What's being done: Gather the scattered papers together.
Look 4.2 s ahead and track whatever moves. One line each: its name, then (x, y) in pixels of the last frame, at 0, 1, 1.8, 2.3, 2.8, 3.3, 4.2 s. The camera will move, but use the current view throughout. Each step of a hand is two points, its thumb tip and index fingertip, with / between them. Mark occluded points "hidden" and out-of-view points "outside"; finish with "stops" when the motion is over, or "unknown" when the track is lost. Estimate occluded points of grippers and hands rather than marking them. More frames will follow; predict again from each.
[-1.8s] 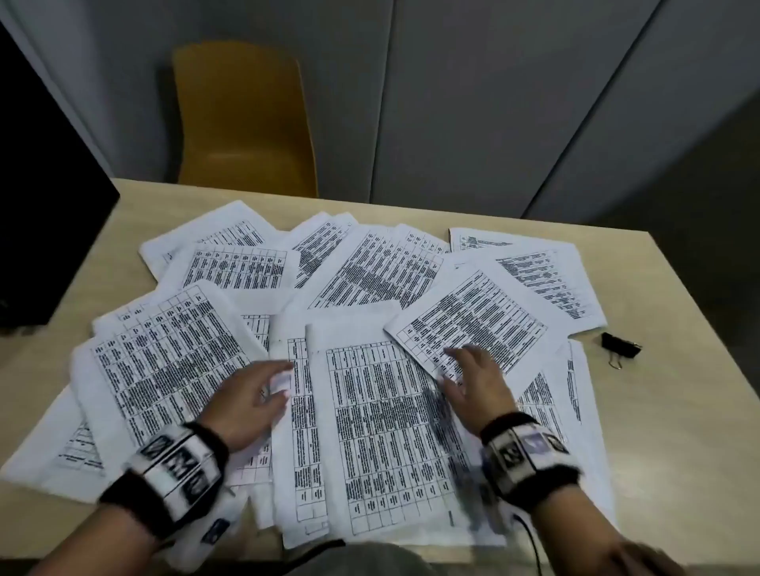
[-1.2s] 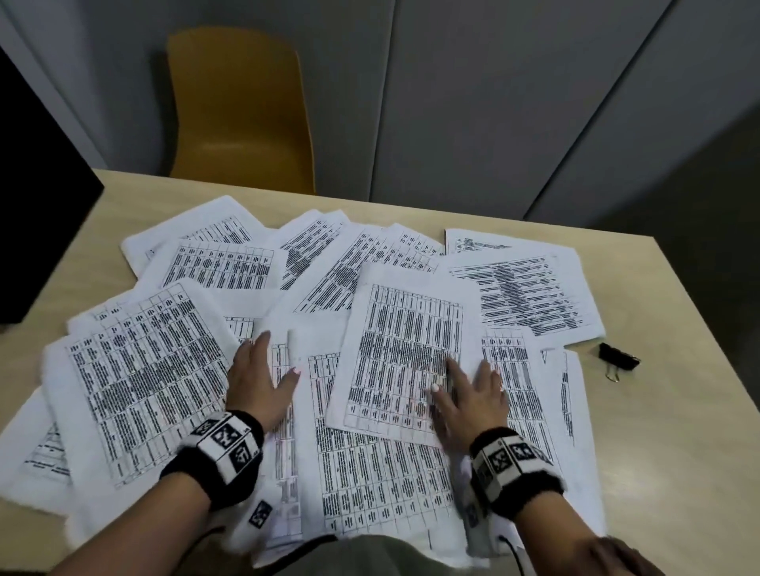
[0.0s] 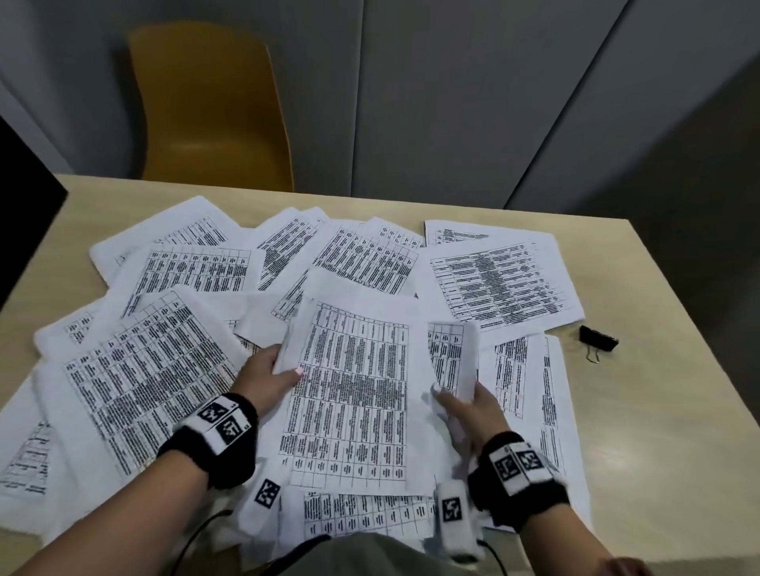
stack of printed papers: (354, 398) (351, 400) (355, 381) (353, 389) (348, 369) (350, 372) (347, 376)
printed paper sheet: (148, 380) (183, 401) (228, 386) (252, 370) hidden hidden hidden
printed paper sheet: (190, 276) (190, 276) (190, 276) (109, 346) (178, 361) (191, 349) (191, 351)
printed paper sheet: (71, 330) (71, 330) (71, 330) (71, 330) (71, 330) (78, 353) (93, 353)
printed paper sheet: (356, 261) (352, 263) (383, 229) (378, 245) (372, 239) (360, 245) (358, 245)
left hand: (303, 369)/(303, 352) (271, 379)/(242, 341) (183, 381)/(195, 372) (183, 359)/(179, 339) (175, 420)/(141, 399) (154, 389)/(67, 394) (204, 391)/(194, 389)
right hand: (436, 394)/(444, 393) (410, 398)/(416, 394) (412, 394)/(412, 391) (411, 402)/(413, 389) (401, 393)/(402, 383) (403, 390)/(410, 397) (403, 393)/(405, 385)

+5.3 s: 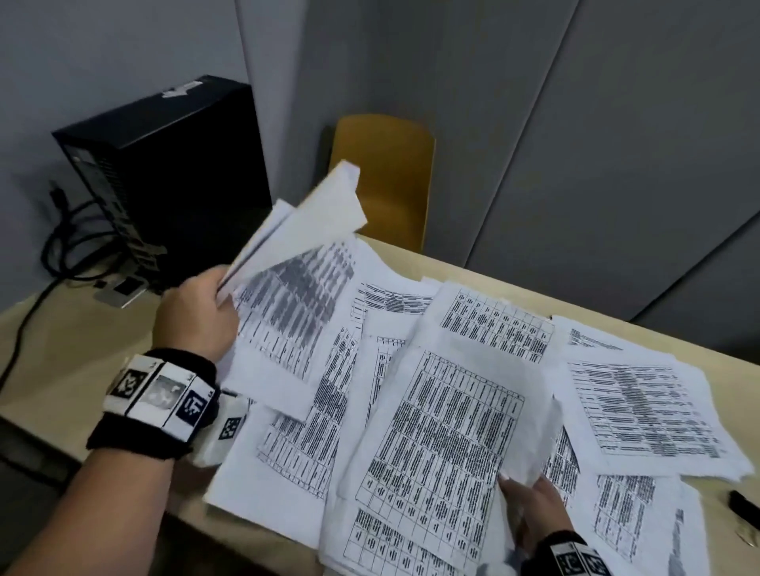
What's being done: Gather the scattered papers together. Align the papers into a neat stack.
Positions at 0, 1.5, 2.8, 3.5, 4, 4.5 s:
stack of printed papers: (442, 439) (406, 409) (381, 383) (395, 397) stops
printed paper sheet: (267, 238) (370, 333) (345, 326) (367, 330) (380, 334) (379, 333)
printed paper sheet: (641, 410) (648, 406) (549, 434) (567, 437) (571, 440) (643, 414)
left hand: (223, 289)/(230, 285) (337, 414)/(336, 419) (325, 402)/(309, 427) (339, 410)/(329, 430) (341, 410)/(326, 434) (341, 415)/(334, 435)
right hand: (494, 482)/(502, 472) (573, 446)/(601, 431) (616, 500)/(700, 522) (563, 486)/(601, 514) (561, 489)/(596, 524) (627, 487)/(638, 502)

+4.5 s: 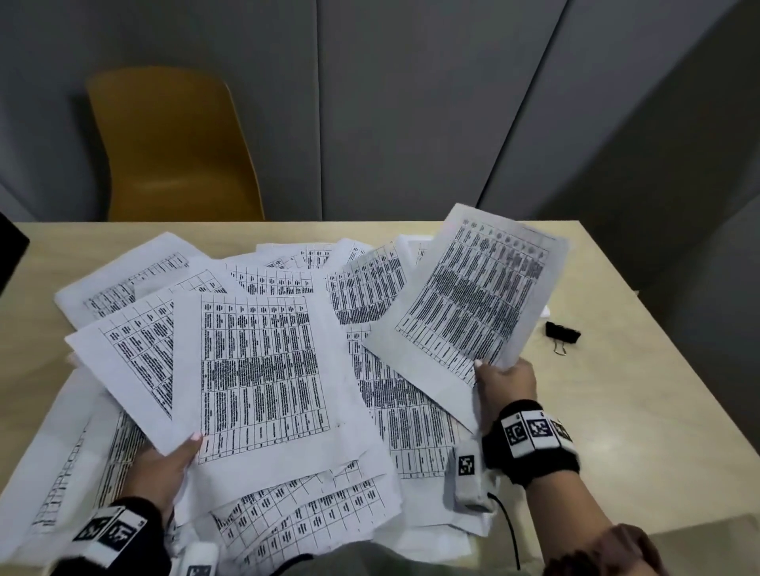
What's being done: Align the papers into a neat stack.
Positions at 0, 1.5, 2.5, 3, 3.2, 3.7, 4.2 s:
stack of printed papers: (264, 386) (273, 390) (268, 369) stops
printed paper sheet: (133, 350) (147, 360) (119, 360) stops
printed paper sheet: (473, 297) (320, 349) hidden hidden hidden hidden hidden
printed paper sheet: (467, 273) (467, 273) (466, 272) (459, 309) (460, 314) (445, 315) (442, 296)
left hand: (201, 434)/(200, 459) (205, 417)/(208, 430) (201, 437)/(197, 427) stops
right hand: (477, 360)/(486, 368) (355, 399)/(366, 373) (454, 311)/(459, 303) (455, 367)/(454, 365) (464, 358)/(489, 347) (475, 348)/(491, 341) (441, 334)/(447, 339)

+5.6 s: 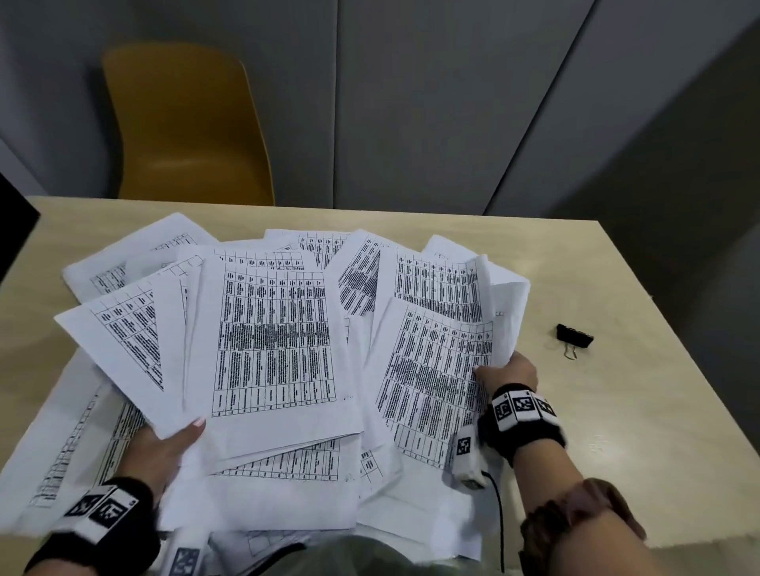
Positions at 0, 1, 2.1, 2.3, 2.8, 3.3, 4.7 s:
stack of printed papers: (273, 362) (275, 359) (249, 364) (274, 384) (289, 397) (281, 391) (282, 391)
printed paper sheet: (501, 303) (525, 297) (508, 254) (419, 286) hidden hidden hidden
printed paper sheet: (360, 273) (360, 273) (360, 273) (360, 273) (360, 273) (360, 273) (373, 285)
right hand: (479, 370)/(498, 366) (499, 349)/(505, 353) (442, 305)/(450, 309) (404, 349)/(407, 337) (355, 378)/(360, 368) (466, 346)/(500, 343) (435, 349)/(450, 340)

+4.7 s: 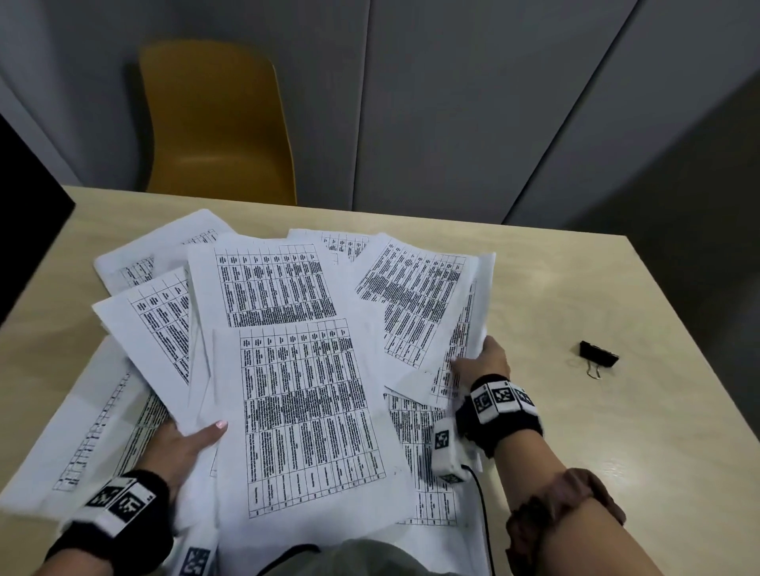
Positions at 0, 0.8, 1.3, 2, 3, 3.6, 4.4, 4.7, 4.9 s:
stack of printed papers: (299, 392) (300, 392) (300, 392) (300, 391) (301, 391) (303, 388) (312, 383) (316, 377) (337, 352)
printed paper sheet: (152, 327) (153, 326) (153, 325) (155, 325) (157, 323) (160, 321) (160, 331) (158, 325) (150, 310)
printed paper sheet: (410, 297) (411, 298) (413, 300) (453, 334) (575, 272) (723, 221) (357, 328) (350, 339) hidden
left hand: (223, 424)/(218, 412) (224, 425)/(220, 415) (224, 425)/(221, 414) (226, 424)/(219, 416) (224, 424)/(219, 416) (228, 424)/(221, 414) (229, 411)/(227, 411) (232, 428)/(227, 414) (231, 421)/(236, 413)
right hand: (454, 359)/(470, 351) (461, 391)/(476, 385) (430, 366)/(461, 369) (466, 394)/(492, 397) (555, 347)/(547, 351) (574, 279)/(583, 283) (404, 390)/(394, 374) (373, 398)/(383, 378) (380, 384)/(411, 346)

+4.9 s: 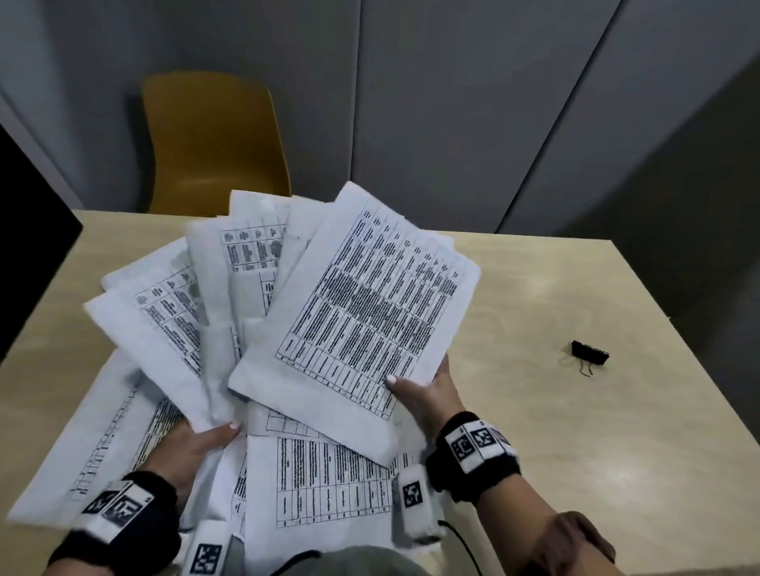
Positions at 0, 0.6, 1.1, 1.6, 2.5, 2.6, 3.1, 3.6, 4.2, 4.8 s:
stack of printed papers: (338, 356) (429, 372) (417, 375) (417, 376) (423, 373) (424, 370) (425, 374) stops
printed paper sheet: (104, 437) (87, 441) (125, 462) hidden hidden hidden hidden hidden hidden hidden
printed paper sheet: hidden (225, 426) (234, 434) (226, 439) (226, 439) (226, 439) (226, 439) (222, 437) (224, 453) (224, 456)
printed paper sheet: hidden (240, 308) (240, 308) (240, 308) (245, 316) (251, 313) (256, 322) (260, 315) (248, 321) (240, 326)
left hand: (238, 426)/(242, 419) (195, 396)/(161, 368) (215, 419)/(161, 390) (189, 364)/(169, 359) (196, 342)/(187, 320) (209, 328)/(196, 309) (222, 344)/(213, 348) (218, 359)/(196, 337) (189, 395)/(178, 394) (201, 439)/(199, 424)
right hand: (380, 385)/(409, 349) (441, 412)/(454, 414) (436, 407)/(457, 424) (435, 413)/(460, 418) (439, 415)/(469, 417) (438, 418)/(466, 418) (431, 414)/(467, 417) (437, 413)/(466, 413) (442, 415)/(462, 416) (436, 408)/(468, 416)

